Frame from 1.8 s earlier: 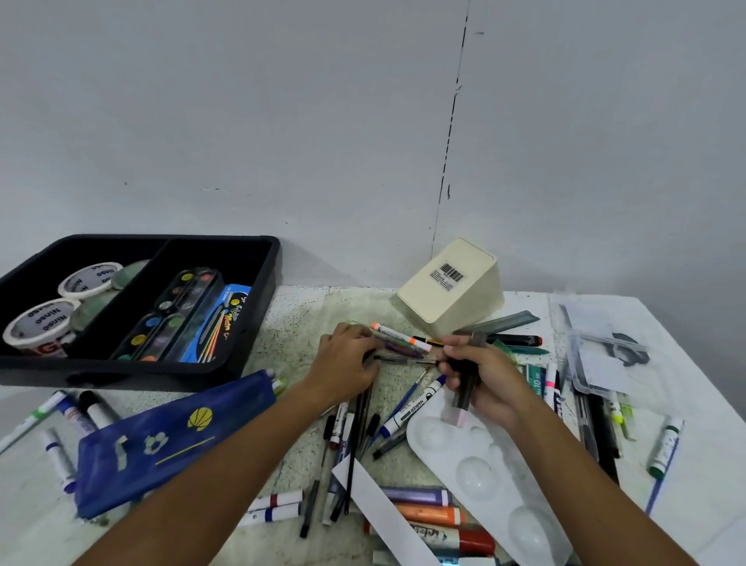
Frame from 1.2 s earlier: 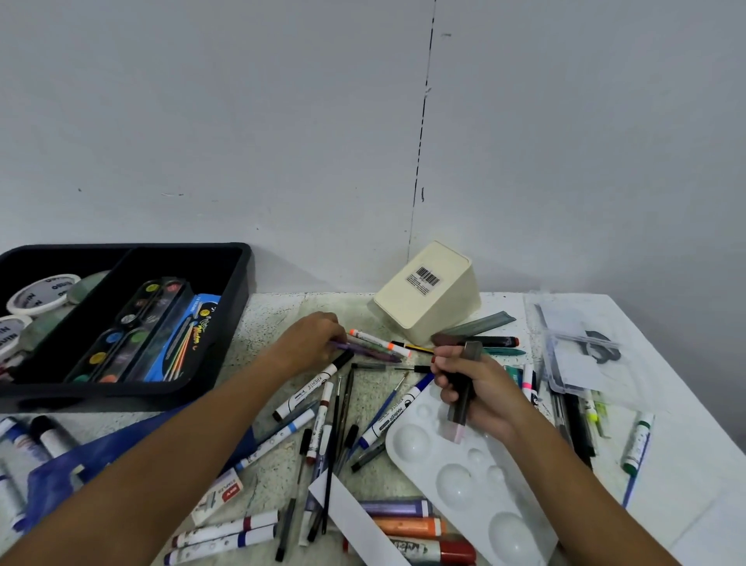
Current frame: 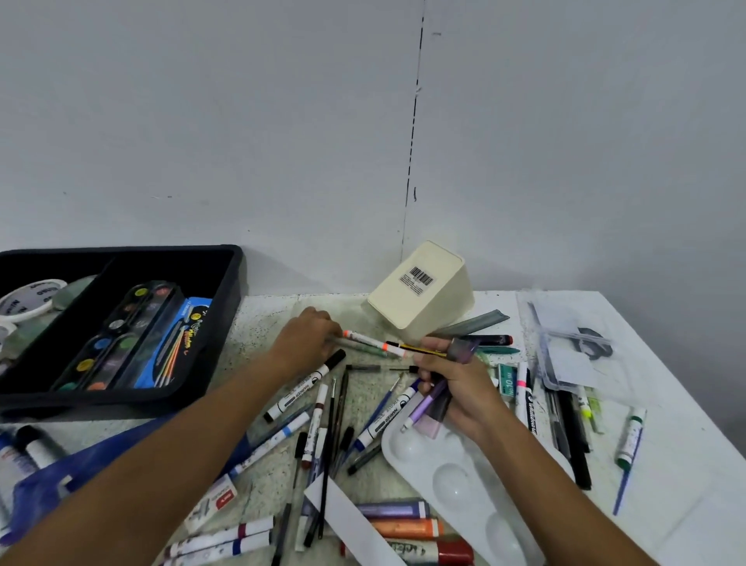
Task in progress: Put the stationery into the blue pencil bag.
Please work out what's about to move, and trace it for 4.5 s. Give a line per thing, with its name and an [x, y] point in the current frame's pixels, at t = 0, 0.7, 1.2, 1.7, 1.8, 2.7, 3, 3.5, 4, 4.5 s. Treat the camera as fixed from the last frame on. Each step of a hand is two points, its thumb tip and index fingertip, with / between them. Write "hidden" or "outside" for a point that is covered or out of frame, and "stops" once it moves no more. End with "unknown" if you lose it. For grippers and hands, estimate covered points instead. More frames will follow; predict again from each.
blue pencil bag: [99, 469] [99, 469] [99, 469] [117, 488] [115, 484] [114, 461] [135, 465] [112, 490] [116, 465] [86, 480]
dark flat case with pink end: [444, 390] [401, 383] [312, 425] hidden hidden hidden hidden [141, 508] hidden hidden
purple pen: [429, 399] [413, 361] [340, 359] [183, 418] [159, 432] [57, 465] [118, 476] hidden hidden hidden
pale green pen: [364, 348] [408, 348] [325, 359] [170, 412] [147, 424] [54, 449] hidden hidden hidden hidden
left hand: [334, 335]/[341, 330] [382, 382]/[387, 372] [245, 376]/[293, 365] [63, 559]/[62, 490] [61, 551]/[64, 499] [41, 502]/[55, 450] [48, 534]/[71, 456] [69, 521]/[72, 461] [16, 500]/[29, 477] outside/[13, 534]
right hand: [410, 362]/[416, 346] [376, 334]/[389, 322] [278, 365]/[283, 342] [142, 436]/[138, 372] [122, 450]/[108, 385] [25, 488]/[36, 467] [152, 465]/[145, 459] [149, 551]/[104, 435] [181, 430]/[175, 426] [137, 483]/[139, 478]

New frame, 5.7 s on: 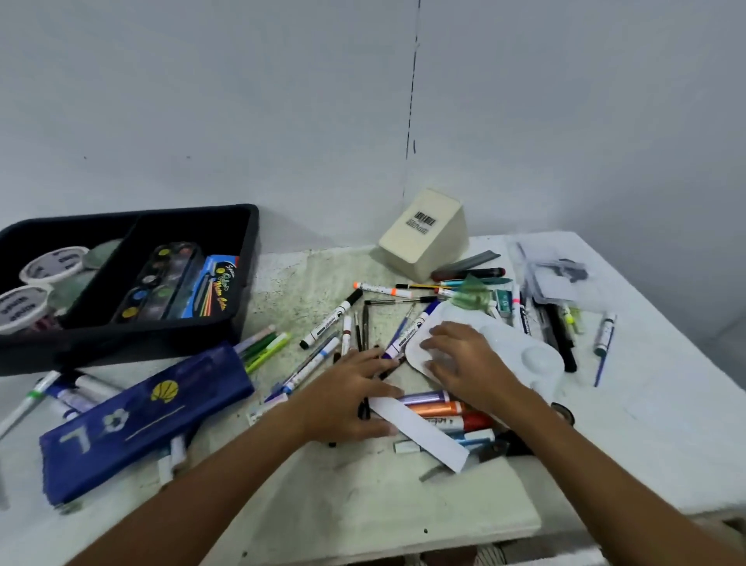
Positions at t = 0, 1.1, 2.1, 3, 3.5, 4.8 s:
white and red ruler: [420, 432] [488, 326] outside [629, 313] [579, 293] [572, 297]
clear plastic set square: [659, 399] [659, 399] [669, 385] [577, 335] hidden hidden
green protractor: [471, 293] [471, 293] [471, 293] [471, 293] [480, 295] [572, 270]
left hand: [398, 427]/[404, 388] [485, 355]/[468, 339] [645, 380]/[626, 367] [565, 320]/[560, 322] [500, 301]/[474, 282] [478, 273]/[472, 273]
right hand: [429, 365]/[424, 349] [476, 291]/[458, 285] outside/[741, 314] [584, 273]/[574, 275] [544, 270]/[537, 267] [564, 247]/[552, 243]

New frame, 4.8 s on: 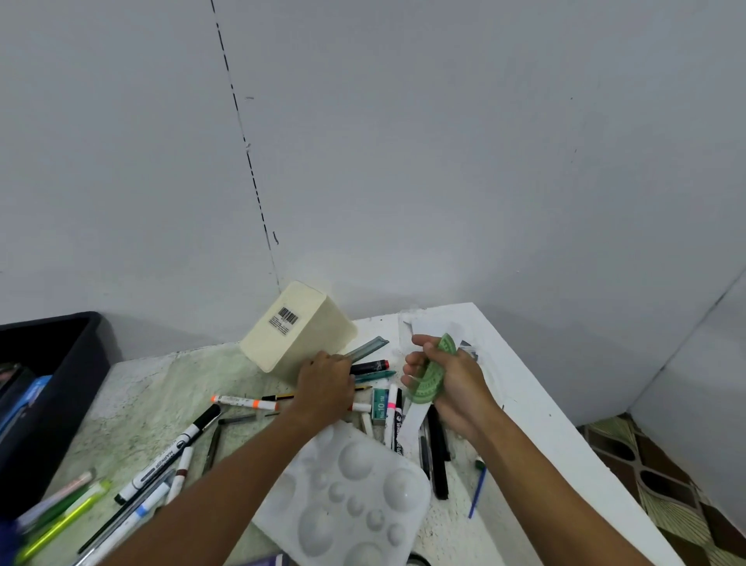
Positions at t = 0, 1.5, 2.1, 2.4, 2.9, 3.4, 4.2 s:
blue pencil bag: [6, 544] [6, 544] [6, 544] outside outside outside outside
white and red ruler: [417, 414] [365, 422] [16, 503] outside outside outside outside
green protractor: [434, 369] [369, 390] hidden hidden hidden hidden hidden
grey ruler: [364, 350] [375, 383] [49, 470] hidden hidden hidden hidden
left hand: [352, 369]/[349, 368] [286, 401]/[337, 395] outside outside outside outside outside
right hand: [421, 344]/[409, 340] [330, 385]/[340, 340] [52, 531]/outside outside outside outside outside

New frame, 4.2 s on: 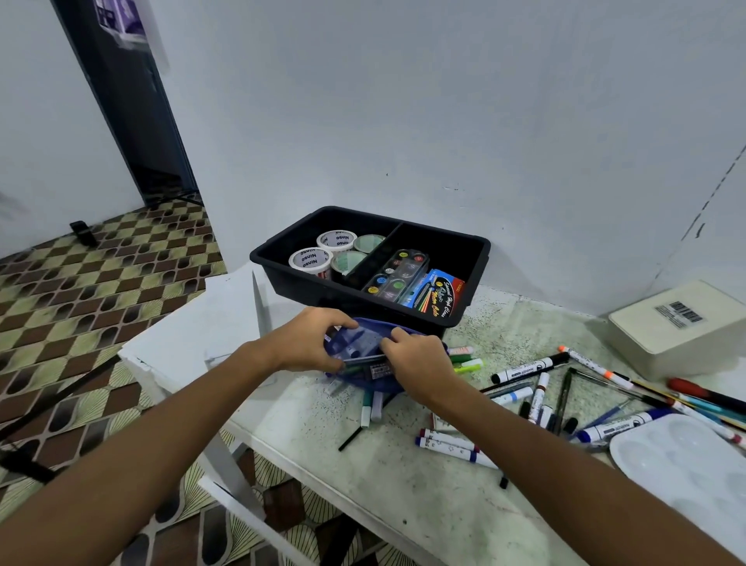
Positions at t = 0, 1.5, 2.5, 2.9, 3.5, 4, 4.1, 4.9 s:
blue pencil bag: [375, 356] [366, 365] [343, 366] stops
yellow and black pencil: [659, 391] [659, 391] [659, 391] [659, 391] [659, 391] [666, 404] [689, 396] outside
teal pen: [711, 408] [711, 408] [711, 408] [711, 408] [711, 408] [711, 408] [711, 408] outside
left hand: [345, 362]/[358, 324] [343, 409]/[339, 392] [577, 455]/[573, 414] [565, 428]/[565, 410] [648, 411]/[637, 393] [636, 391]/[630, 386] [644, 383]/[638, 380] [742, 408]/[732, 405]
right hand: [404, 386]/[398, 364] [425, 374]/[409, 365] [615, 450]/[610, 426] [692, 434]/[672, 420] outside [744, 422]/[734, 420] outside outside

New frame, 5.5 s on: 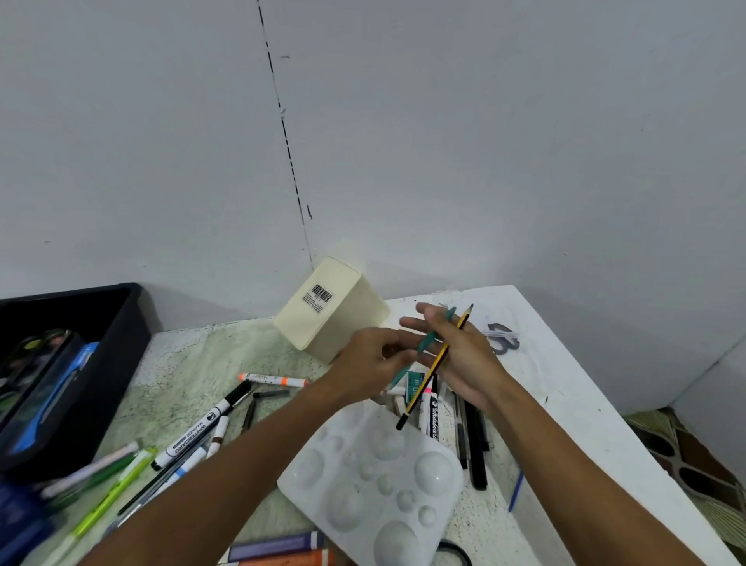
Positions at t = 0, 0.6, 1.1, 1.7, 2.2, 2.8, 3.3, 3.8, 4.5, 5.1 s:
yellow and black pencil: [435, 366] [462, 359] [468, 361] [459, 378] [461, 349] [437, 358] [416, 371] [398, 388] [203, 412] outside
teal pen: [422, 348] [459, 354] [465, 358] [456, 366] [450, 354] [421, 377] [409, 393] [393, 399] [200, 444] outside
small blue sharpener: hidden [365, 375] [392, 361] [432, 341] [459, 322] hidden hidden hidden hidden hidden
left hand: [416, 350]/[425, 350] [381, 368]/[363, 367] [381, 376]/[372, 371] [431, 351]/[424, 303] [404, 336]/[430, 350] [377, 350]/[402, 357] [321, 483]/[309, 421] [311, 487]/[299, 439] [61, 552]/[58, 529] outside
right hand: [424, 310]/[413, 311] [447, 314]/[433, 312] [454, 316]/[439, 314] [436, 322]/[417, 328] [453, 300]/[442, 294] [415, 329]/[406, 321] [380, 361]/[369, 361] [363, 384]/[354, 387] [158, 411]/[144, 405] outside

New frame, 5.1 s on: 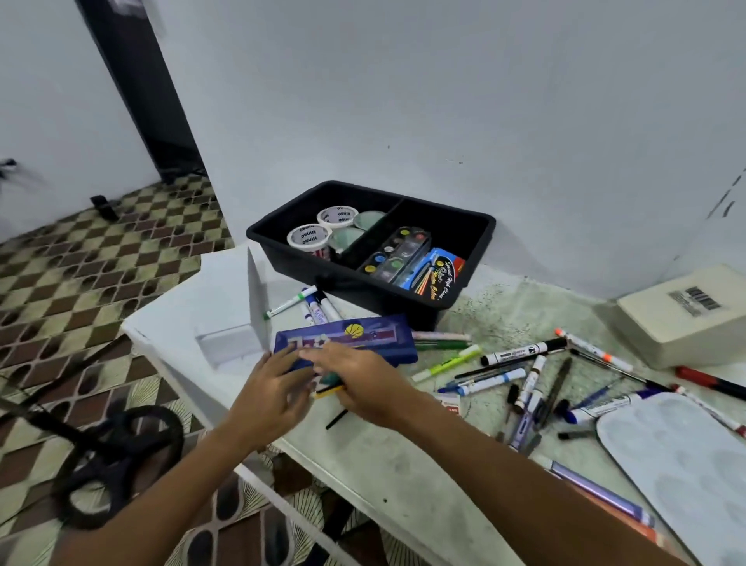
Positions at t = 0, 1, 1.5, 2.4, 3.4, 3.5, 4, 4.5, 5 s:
yellow and black pencil: [331, 389] [325, 329] [324, 336] [337, 340] [337, 340] [337, 340] [337, 340] hidden hidden
teal pen: [330, 379] [327, 324] [337, 325] [360, 328] [360, 328] hidden hidden hidden hidden
green pen: [441, 345] [441, 345] [441, 345] [447, 341] [402, 301] [367, 310] [327, 348] [324, 353] [324, 353]
left hand: [313, 385]/[321, 372] [311, 348]/[321, 308] [310, 347]/[317, 306] [324, 359]/[318, 317] [326, 356]/[319, 312] [327, 356]/[320, 310] [325, 358]/[319, 312] [306, 373]/[315, 322] [294, 373]/[272, 329]
right hand: [341, 379]/[307, 346] [348, 322]/[346, 316] [347, 340]/[342, 327] [449, 345]/[461, 339] [425, 280]/[422, 263] [383, 295]/[372, 280] [352, 341]/[349, 326] [400, 342]/[405, 335] [376, 332]/[379, 310]

